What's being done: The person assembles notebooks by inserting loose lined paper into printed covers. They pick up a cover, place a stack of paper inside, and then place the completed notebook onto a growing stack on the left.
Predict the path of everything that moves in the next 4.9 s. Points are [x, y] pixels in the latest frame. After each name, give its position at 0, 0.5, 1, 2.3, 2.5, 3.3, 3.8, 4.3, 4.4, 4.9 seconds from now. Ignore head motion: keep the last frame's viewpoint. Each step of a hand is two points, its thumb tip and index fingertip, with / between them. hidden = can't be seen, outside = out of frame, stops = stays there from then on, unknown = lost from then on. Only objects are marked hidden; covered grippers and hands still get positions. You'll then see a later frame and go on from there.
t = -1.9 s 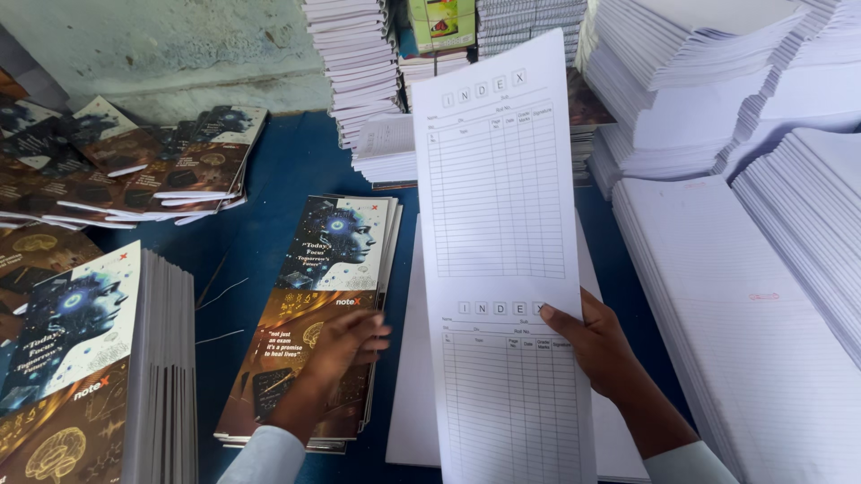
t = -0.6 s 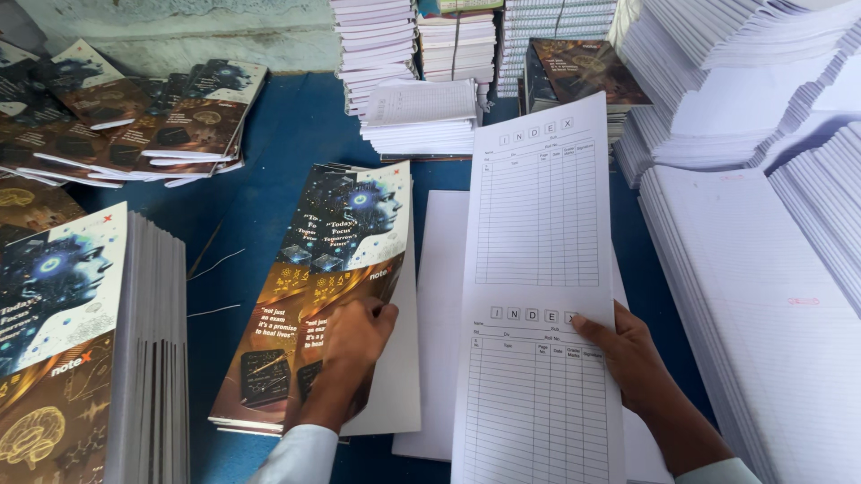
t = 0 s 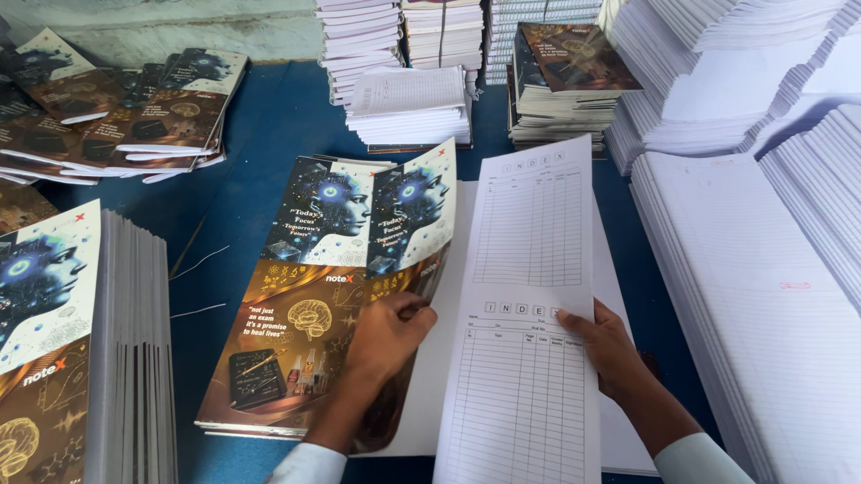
paper bundle with index page: [527, 307] [537, 318] [563, 318] [556, 290] [560, 287] hidden hidden hidden hidden hidden
printed noteX cover: [404, 289] [448, 303] [480, 326] [469, 300] [471, 301] [502, 312] [499, 307] stops
left hand: [430, 313]/[421, 304] [477, 356]/[470, 336] [448, 333]/[431, 312] [418, 299]/[408, 287] [421, 299]/[413, 280] [416, 290]/[438, 291] stops
right hand: [559, 315]/[560, 302] [563, 321]/[564, 312] [558, 329]/[556, 321] [551, 317]/[545, 316] [554, 312]/[547, 311] [560, 327]/[544, 317] [556, 331]/[540, 325] [558, 331]/[541, 322] [561, 331]/[544, 321] [550, 336]/[536, 333]

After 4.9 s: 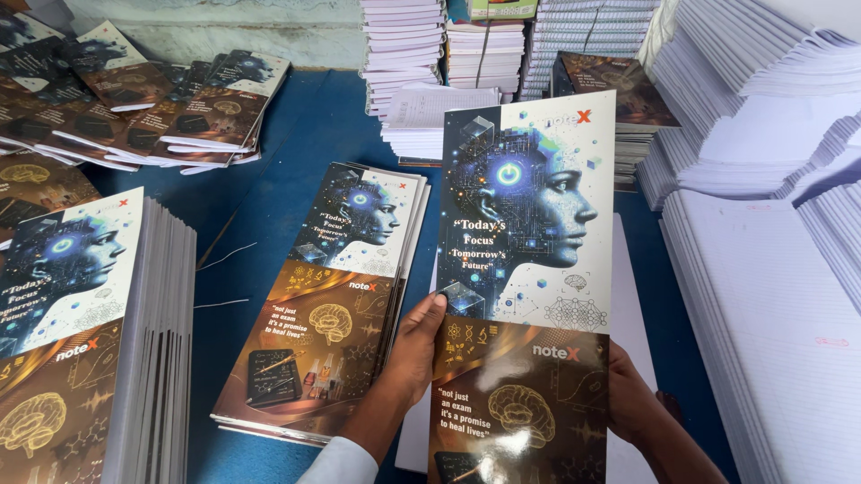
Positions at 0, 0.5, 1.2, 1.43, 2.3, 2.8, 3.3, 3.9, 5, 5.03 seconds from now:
printed noteX cover: [523, 321] [522, 321] [518, 323] [515, 327] [516, 311] [320, 298] [25, 331] [7, 377] [75, 369] [74, 370]
left hand: [440, 297]/[461, 299] [451, 300]/[463, 305] [462, 311]/[465, 309] [460, 313]/[465, 310] [456, 315]/[445, 276] [249, 287]/[228, 225] outside outside [38, 360]/[10, 358] [39, 360]/[9, 358]
right hand: [573, 359]/[558, 355] [572, 359]/[559, 349] [623, 316]/[585, 315] [598, 316]/[576, 301] [578, 318]/[576, 275] [389, 282]/[389, 226] [111, 302]/[113, 243] [95, 369]/[94, 321] [134, 373]/[151, 314] [133, 373]/[150, 313]

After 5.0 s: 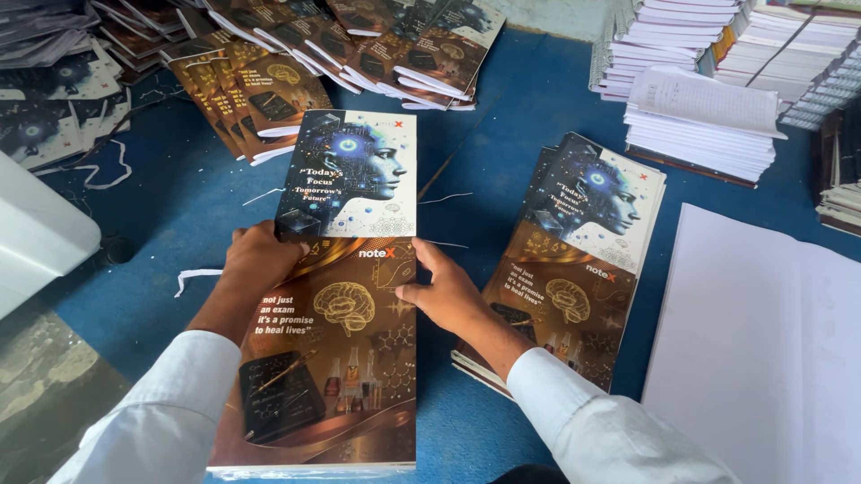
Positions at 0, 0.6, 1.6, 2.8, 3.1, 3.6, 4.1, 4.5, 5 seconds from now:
printed noteX cover: [336, 269] [334, 267] [356, 242] stops
large folded index sheet: [767, 356] [767, 356] [767, 356] [840, 394] [838, 393] [848, 397] [841, 397] [839, 399] outside
left hand: [305, 250]/[278, 239] [304, 250]/[275, 240] [527, 216]/[508, 158] [656, 399]/[634, 383] [663, 398]/[643, 397] [716, 401]/[687, 406] [715, 399]/[673, 400] [703, 391]/[647, 383] [720, 399]/[685, 378]
right hand: [397, 291]/[414, 236] [398, 290]/[419, 241] [698, 297]/[713, 254] [754, 478]/[755, 451] [744, 480]/[746, 456] [741, 483]/[725, 466] [748, 477]/[729, 474] [748, 467]/[742, 479] [764, 471]/[751, 475]

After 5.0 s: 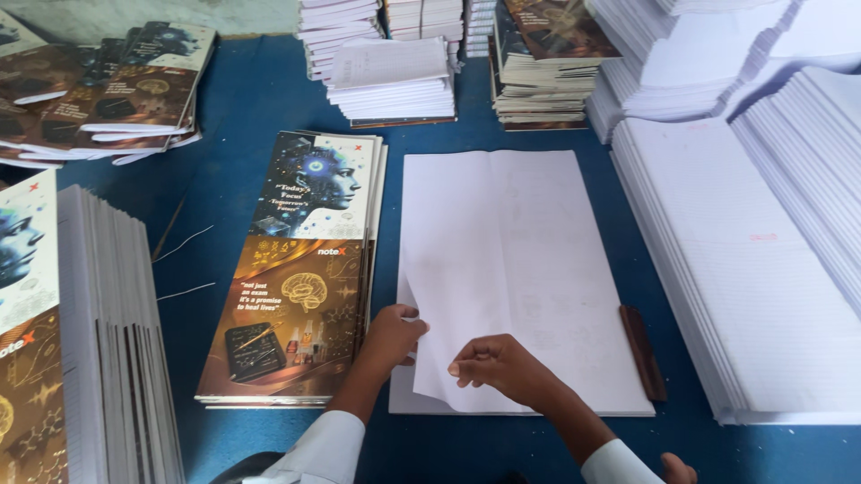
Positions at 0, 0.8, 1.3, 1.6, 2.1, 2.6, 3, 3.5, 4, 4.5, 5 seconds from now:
large folded index sheet: [509, 269] [511, 275] [518, 272] [518, 268] [519, 273] [522, 271] [524, 272] [522, 270] [518, 271] [515, 272] [471, 270]
bundle of lined paper: [733, 253] [733, 253] [733, 253] [742, 239] [746, 245] [723, 253] [719, 261] [714, 264] [719, 258] [636, 259] [572, 261]
left hand: [429, 323]/[416, 315] [425, 326]/[419, 308] [423, 326]/[416, 310] [422, 325]/[417, 310] [423, 327]/[416, 312] [423, 327]/[417, 311] [424, 327]/[418, 311] [422, 323]/[415, 310] [420, 320]/[414, 309] [401, 306]/[406, 298] [407, 311]/[407, 298]
right hand: [452, 366]/[456, 372] [640, 282]/[613, 276] [690, 313]/[713, 287] [707, 309]/[719, 279] [703, 312]/[714, 299] [740, 286]/[798, 295] [724, 293]/[799, 302] [764, 285]/[769, 294] [773, 277]/[777, 269] [678, 266]/[669, 263] [604, 261]/[602, 252]

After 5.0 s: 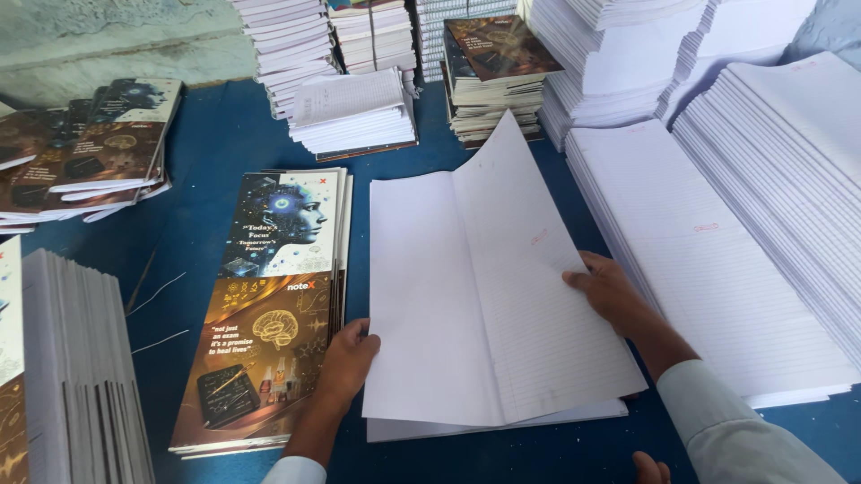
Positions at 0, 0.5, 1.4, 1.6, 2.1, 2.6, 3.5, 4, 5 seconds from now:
large folded index sheet: [437, 293] [434, 295] [437, 290] [437, 295] [450, 290] [513, 272] [521, 280] [522, 279] [518, 292]
bundle of lined paper: [535, 276] [531, 280] [532, 283] [532, 284] [529, 283] [553, 268] [565, 274] [561, 269] [545, 285]
left hand: [378, 339]/[379, 326] [378, 340]/[380, 320] [384, 337]/[383, 311] [386, 337]/[384, 309] [467, 312]/[458, 271] [558, 312]/[553, 272] [600, 348]/[576, 310] [596, 345]/[578, 324] [457, 287]/[458, 292]
right hand: [566, 273]/[565, 263] [561, 280]/[562, 269] [562, 278]/[564, 270] [563, 280]/[566, 272] [560, 284]/[563, 283] [561, 289]/[560, 286] [557, 284]/[576, 279] [566, 298]/[569, 280] [557, 299]/[565, 286]

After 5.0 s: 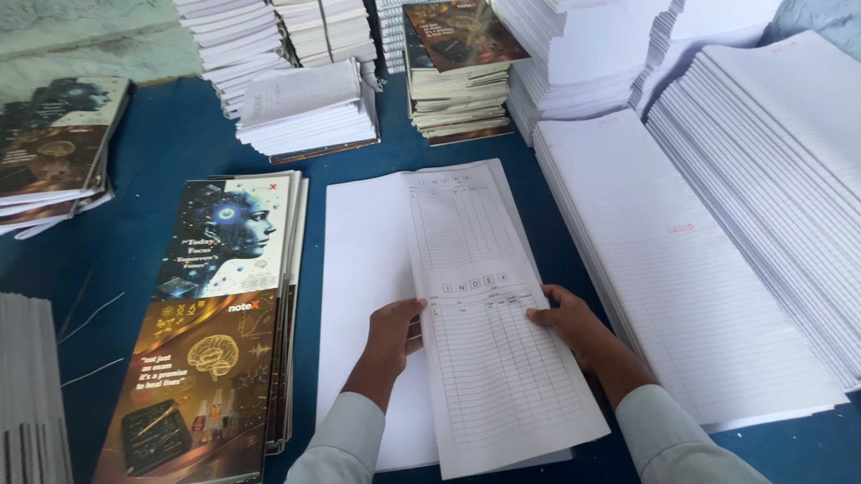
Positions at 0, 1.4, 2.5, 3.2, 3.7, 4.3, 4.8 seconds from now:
printed noteX cover: [207, 319] [207, 319] [207, 319] [211, 321] [225, 319] [325, 308] [365, 305]
large folded index sheet: [487, 302] [445, 306] [443, 317] [448, 301] [450, 299] [463, 287] [467, 296]
bundle of lined paper: [514, 296] hidden hidden [490, 274] [497, 264] [514, 261] [517, 263]
printed noteX cover: hidden hidden hidden hidden [163, 332] [223, 320] [227, 316]
left hand: [422, 300]/[425, 305] [403, 326]/[412, 324] [409, 339]/[411, 336] [300, 360]/[264, 342] [296, 357]/[280, 348] [347, 340]/[347, 324] [367, 342]/[377, 330]
right hand: [527, 310]/[537, 294] [512, 285]/[499, 310] [472, 322]/[483, 318] [487, 305]/[485, 300] [488, 304]/[485, 296] [502, 298]/[502, 288] [504, 302]/[501, 297]

